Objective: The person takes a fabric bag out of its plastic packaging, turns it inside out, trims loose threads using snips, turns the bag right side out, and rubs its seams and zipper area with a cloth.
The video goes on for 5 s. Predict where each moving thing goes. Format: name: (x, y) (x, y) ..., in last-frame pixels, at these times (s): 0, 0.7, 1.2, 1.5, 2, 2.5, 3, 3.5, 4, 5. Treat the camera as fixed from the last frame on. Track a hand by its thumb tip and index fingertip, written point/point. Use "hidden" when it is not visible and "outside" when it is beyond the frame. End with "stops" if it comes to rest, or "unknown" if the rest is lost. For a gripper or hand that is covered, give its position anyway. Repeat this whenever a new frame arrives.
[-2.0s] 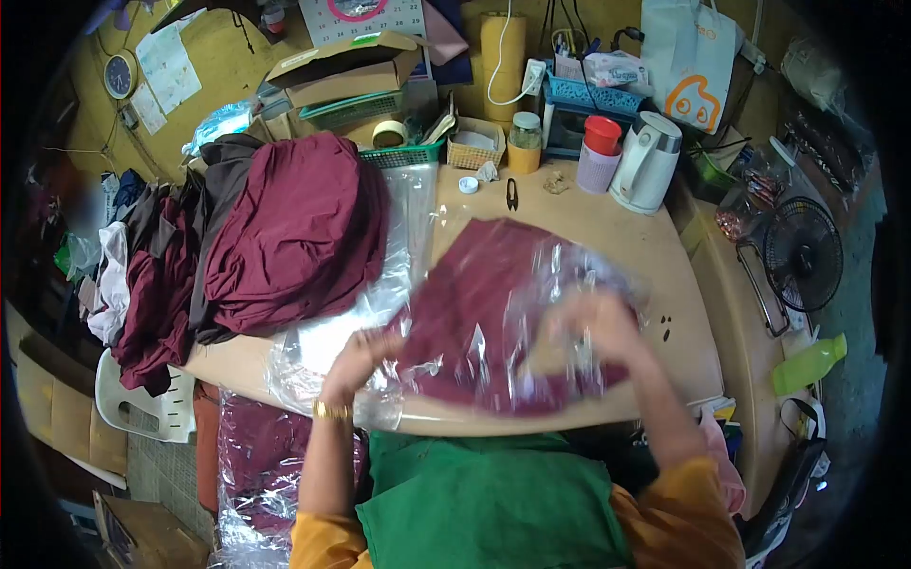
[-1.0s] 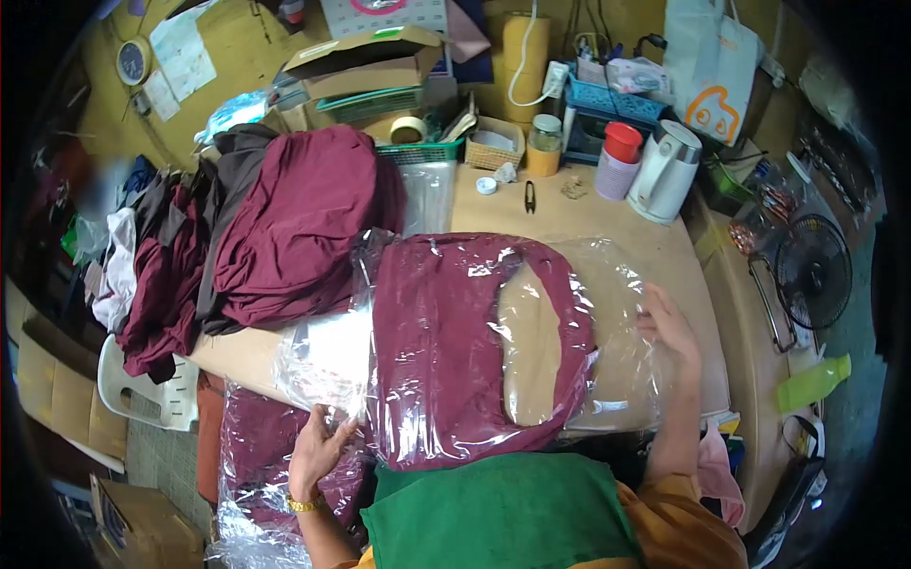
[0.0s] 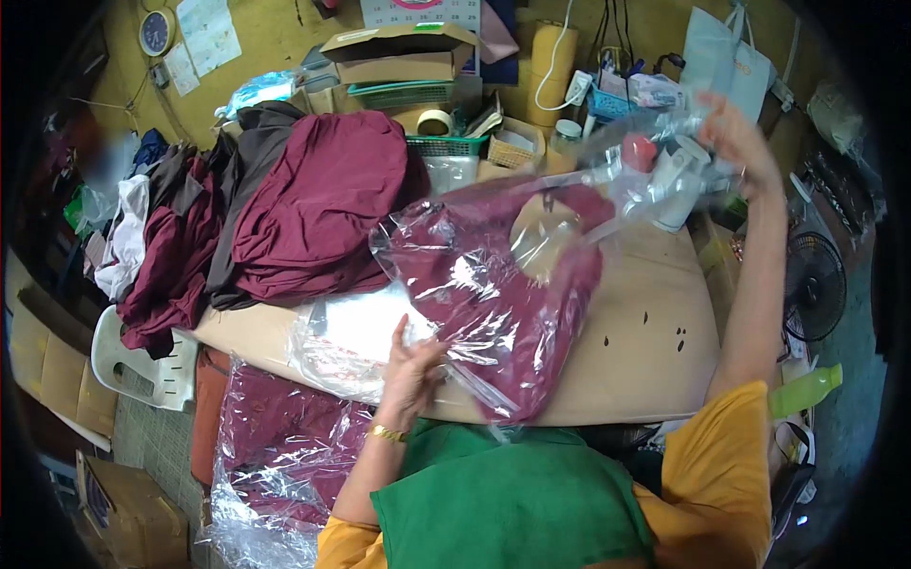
maroon bag in clear plastic packaging: (505, 284) (506, 316) (571, 235) (588, 281) (555, 166) (516, 301) (527, 296) (519, 290) (513, 290) (523, 291)
left hand: (442, 348)/(405, 316) (402, 352)/(360, 315) (416, 207)/(416, 233) (460, 172)/(455, 180) (266, 50)/(280, 52) (483, 268)/(472, 230) (511, 264)/(500, 215) (415, 170)/(419, 173) (403, 160)/(387, 156) (419, 142)/(411, 177)
right hand: (707, 118)/(696, 96) (630, 155)/(618, 151) (742, 39)/(722, 29) (835, 186)/(822, 170) (780, 296)/(771, 285) (664, 319)/(665, 327) (688, 274)/(687, 292) (663, 288)/(669, 282) (678, 236)/(684, 242) (724, 254)/(712, 261)

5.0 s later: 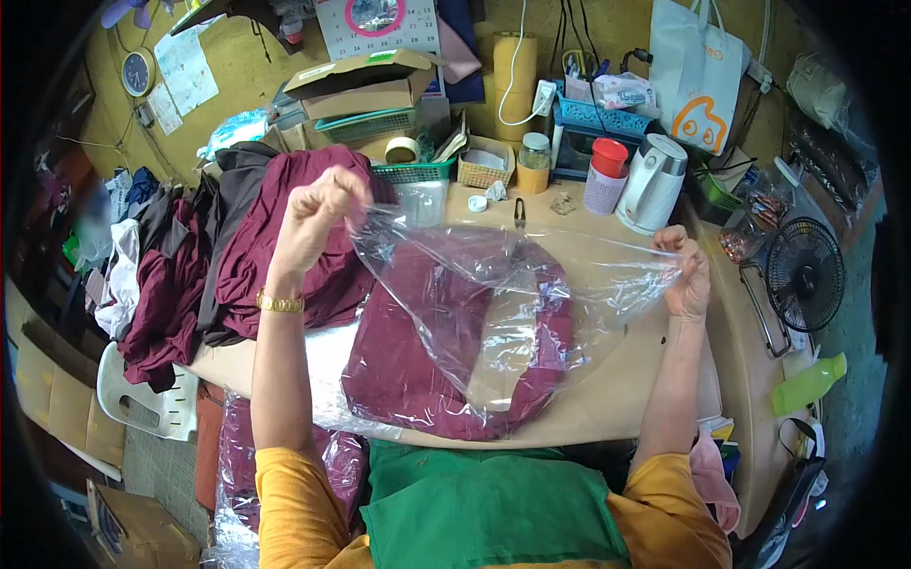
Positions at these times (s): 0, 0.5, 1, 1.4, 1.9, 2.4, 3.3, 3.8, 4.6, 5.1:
maroon bag in clear plastic packaging: (463, 327) (469, 324) (451, 333) (454, 331) (454, 333) (455, 332) (443, 331) stops
left hand: (347, 191)/(348, 224) (369, 200)/(346, 198) (510, 309)/(514, 250) (490, 339)/(494, 334) (488, 348)/(494, 343) (493, 328)/(505, 317) (516, 345)/(500, 314) (512, 348)/(491, 306) (497, 343)/(494, 334) (502, 347)/(504, 332)
right hand: (694, 263)/(683, 270) (665, 268)/(676, 283) (516, 302)/(514, 281) (530, 275)/(531, 275) (501, 304)/(505, 294) (520, 284)/(480, 281) (480, 352)/(472, 332) (500, 323)/(494, 317) (500, 335)/(511, 335) (512, 335)/(506, 329)

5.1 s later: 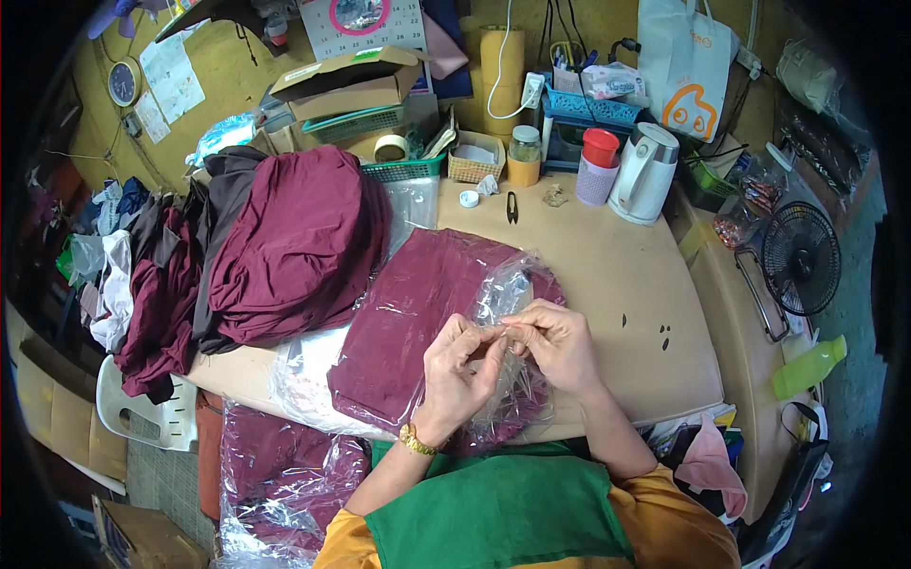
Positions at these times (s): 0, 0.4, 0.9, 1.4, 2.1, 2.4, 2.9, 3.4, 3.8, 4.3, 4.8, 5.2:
maroon bag in clear plastic packaging: (438, 330) (437, 330) (437, 328) (473, 330) (481, 329) (481, 329) (477, 329) (483, 330) (482, 329) (485, 247) (484, 321) (481, 331)
left hand: (500, 343)/(502, 327) (501, 344)/(487, 328) (511, 346)/(506, 336) (457, 337)/(433, 299) (457, 341)/(433, 308) (450, 338)/(419, 306) (452, 340)/(423, 306) (461, 341)/(434, 308) (505, 358)/(465, 296) (338, 166)/(356, 101) (323, 370)/(298, 346) (315, 313)/(300, 310)
right hand: (510, 329)/(504, 324) (515, 329)/(516, 327) (516, 327)/(510, 336) (607, 337)/(609, 343) (571, 323)/(585, 281) (692, 324)/(694, 318) (562, 264)/(552, 278) (620, 256)/(626, 248) (646, 287)/(621, 297) (590, 314)/(563, 312) (501, 352)/(512, 308) (507, 256)/(509, 239)

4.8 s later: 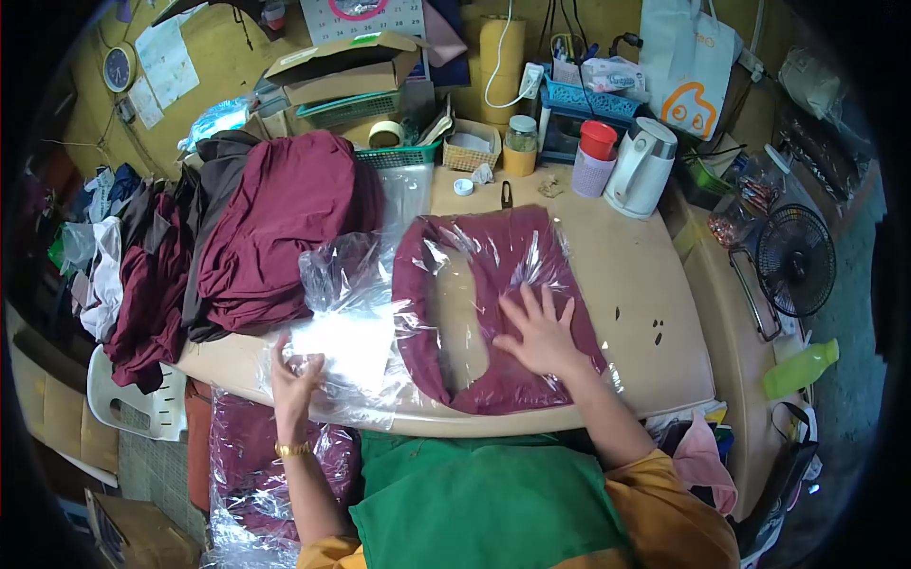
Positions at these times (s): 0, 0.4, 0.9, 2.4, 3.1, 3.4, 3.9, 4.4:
maroon bag in clear plastic packaging: (477, 310) (474, 320) (465, 323) (232, 457) (269, 489) (247, 495) (260, 481) (260, 481)
left hand: (313, 358)/(288, 334) (306, 300)/(290, 297) (285, 282)/(268, 272) (180, 543)/(178, 545) (263, 513)/(246, 515) (233, 457)/(202, 442) (211, 396)/(193, 377) (295, 258)/(284, 246)
right hand: (494, 342)/(506, 298) (501, 245)/(504, 228) (488, 238)/(484, 225) (302, 400)/(281, 384) (314, 490)/(298, 464) (316, 496)/(293, 468) (477, 233)/(464, 217) (513, 224)/(505, 215)

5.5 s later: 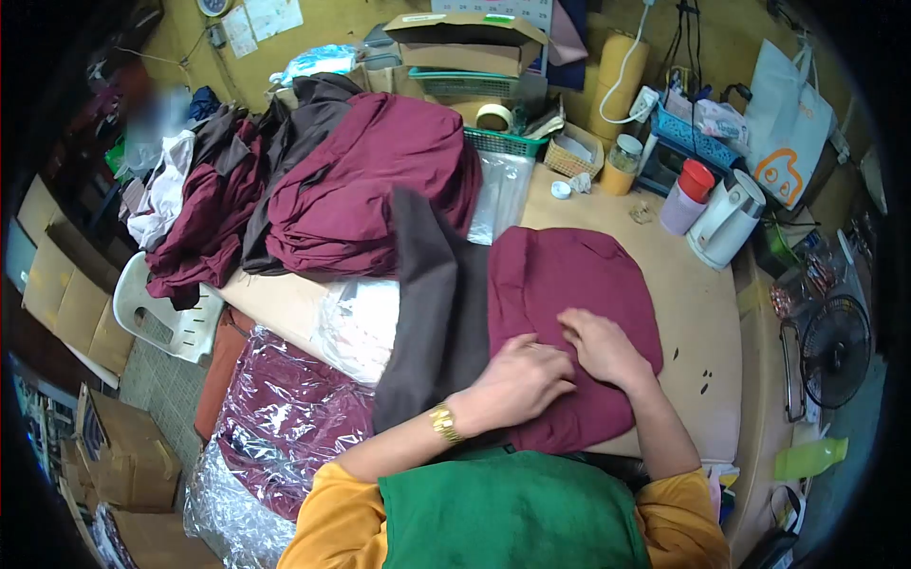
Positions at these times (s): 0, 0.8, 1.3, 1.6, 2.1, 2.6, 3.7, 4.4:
maroon fabric bag with dark lining: (520, 330) (537, 335) (565, 356) (572, 353) (572, 350) (582, 352) (588, 357) (594, 358)
black thread snips: (568, 331) (639, 319) (553, 355) (564, 336) (490, 262) (542, 309) (521, 328) (552, 346)
left hand: (562, 392)/(567, 372) (541, 407)/(540, 357) (450, 277)/(432, 270) (469, 273)/(461, 263) (484, 304)/(464, 264) (398, 285)/(410, 285) (482, 312)/(485, 327) (503, 325)/(500, 333)
right hand: (576, 332)/(565, 317) (632, 322)/(633, 310) (561, 360)/(556, 325) (559, 343)/(554, 320) (471, 264)/(466, 246) (518, 314)/(538, 313) (530, 344)/(534, 321) (536, 331)/(550, 328)

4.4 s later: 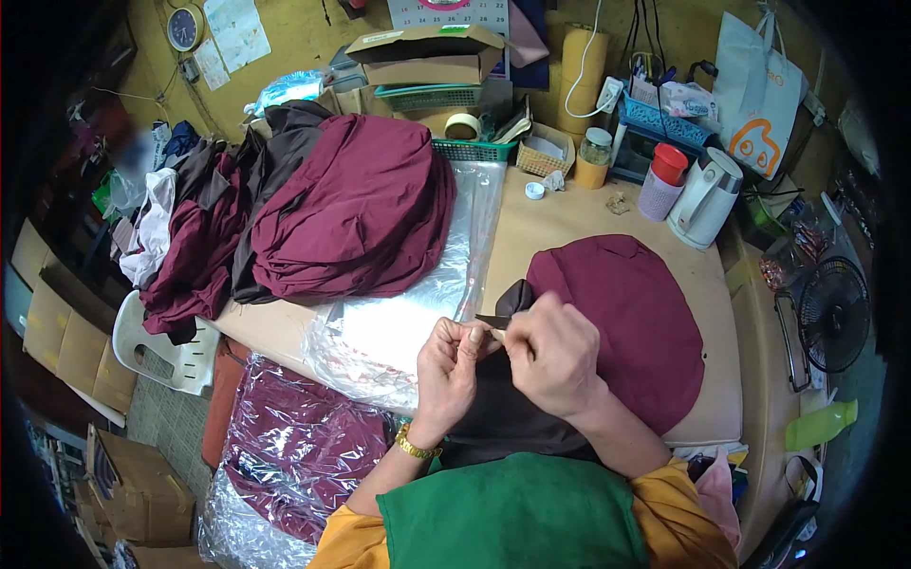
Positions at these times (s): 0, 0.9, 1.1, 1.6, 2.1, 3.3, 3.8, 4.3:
black thread snips: (524, 346) (535, 321) (537, 311) (497, 318) (532, 311) (549, 298) (524, 312) (541, 311)
left hand: (477, 330)/(476, 338) (466, 309)/(477, 319) (462, 310)/(471, 325) (457, 302)/(469, 315) (456, 305)/(470, 317) (457, 307)/(476, 319) (496, 313)/(447, 260) (427, 315)/(403, 270)
right hand: (507, 333)/(520, 328) (502, 317)/(514, 326) (506, 313)/(518, 324) (509, 329)/(516, 322) (505, 317)/(531, 263) (512, 298)/(529, 278) (498, 314)/(508, 313) (512, 313)/(518, 312)

